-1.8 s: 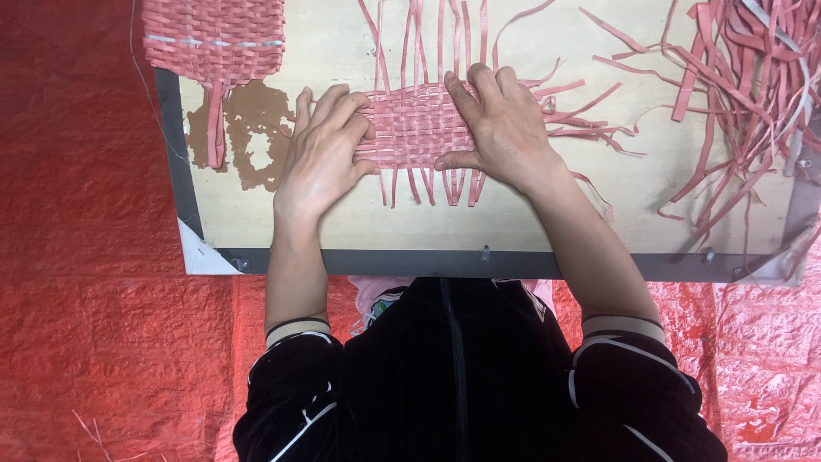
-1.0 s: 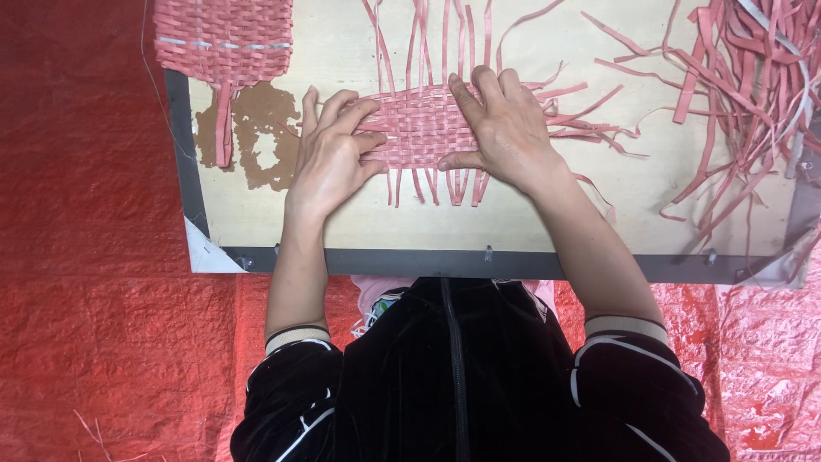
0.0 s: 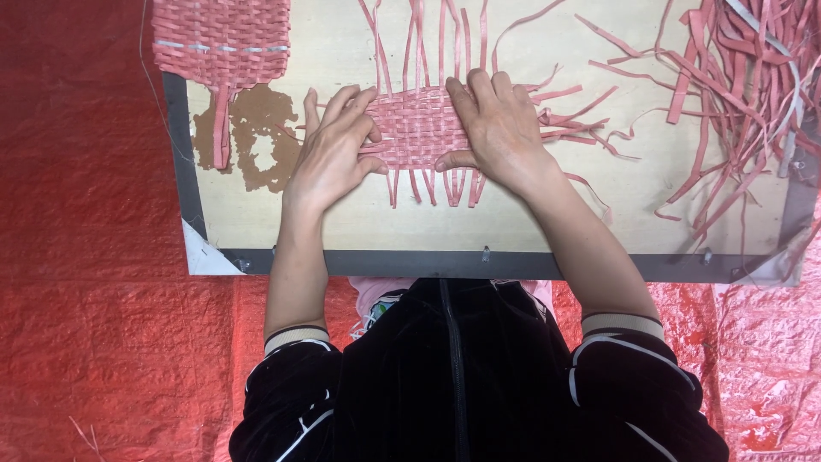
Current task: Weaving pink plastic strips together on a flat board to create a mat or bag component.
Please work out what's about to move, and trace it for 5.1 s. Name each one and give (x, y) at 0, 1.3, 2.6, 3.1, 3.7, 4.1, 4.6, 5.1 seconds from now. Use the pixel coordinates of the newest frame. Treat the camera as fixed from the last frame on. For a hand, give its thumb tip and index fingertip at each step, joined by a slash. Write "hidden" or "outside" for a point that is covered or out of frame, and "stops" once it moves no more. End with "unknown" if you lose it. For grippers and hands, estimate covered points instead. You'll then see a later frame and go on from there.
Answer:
right hand: (439, 168)/(458, 77) (426, 147)/(443, 96) (449, 115)/(440, 83) (463, 117)/(462, 103) (457, 124)/(450, 105) (456, 119)/(430, 89) (433, 115)/(438, 82) (432, 116)/(432, 85)

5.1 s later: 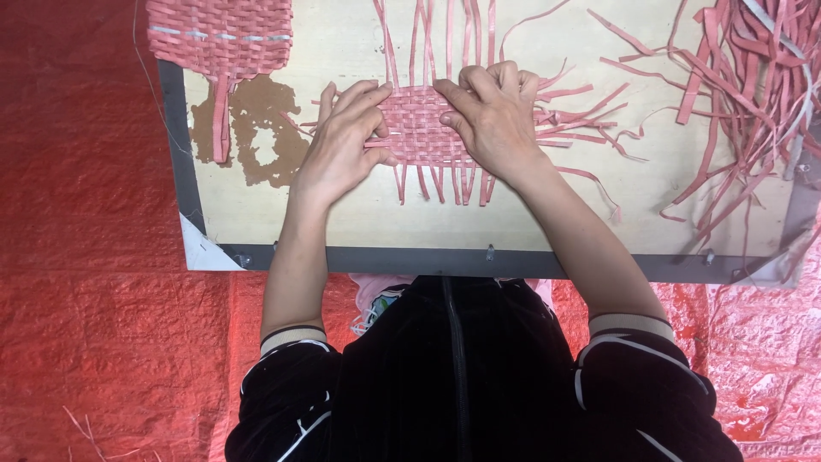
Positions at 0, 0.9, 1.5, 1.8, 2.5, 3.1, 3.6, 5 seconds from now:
left hand: (394, 161)/(376, 150) (421, 129)/(410, 92) (436, 118)/(425, 73) (433, 118)/(419, 73) (437, 117)/(428, 79) (439, 117)/(430, 77) (450, 125)/(428, 78) (465, 155)/(429, 77)
right hand: (437, 113)/(439, 81) (441, 109)/(441, 77) (438, 109)/(440, 75) (459, 99)/(455, 64) (474, 107)/(462, 84) (461, 168)/(450, 78) (452, 171)/(448, 82) (470, 159)/(452, 90)

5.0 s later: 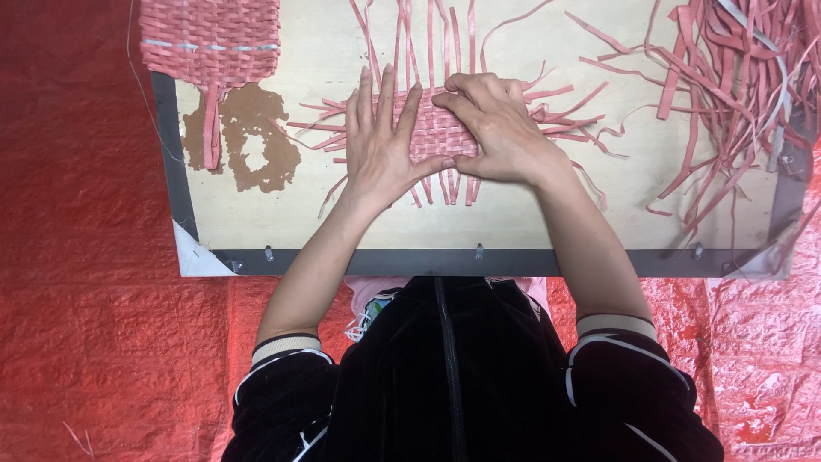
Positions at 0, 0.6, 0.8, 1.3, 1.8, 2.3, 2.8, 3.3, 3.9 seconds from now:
right hand: (460, 164)/(439, 97) (458, 164)/(441, 95) (452, 163)/(440, 97) (452, 138)/(442, 89) (482, 94)/(458, 67) (475, 147)/(474, 102) (485, 164)/(472, 86) (482, 165)/(462, 94) (483, 165)/(461, 92)

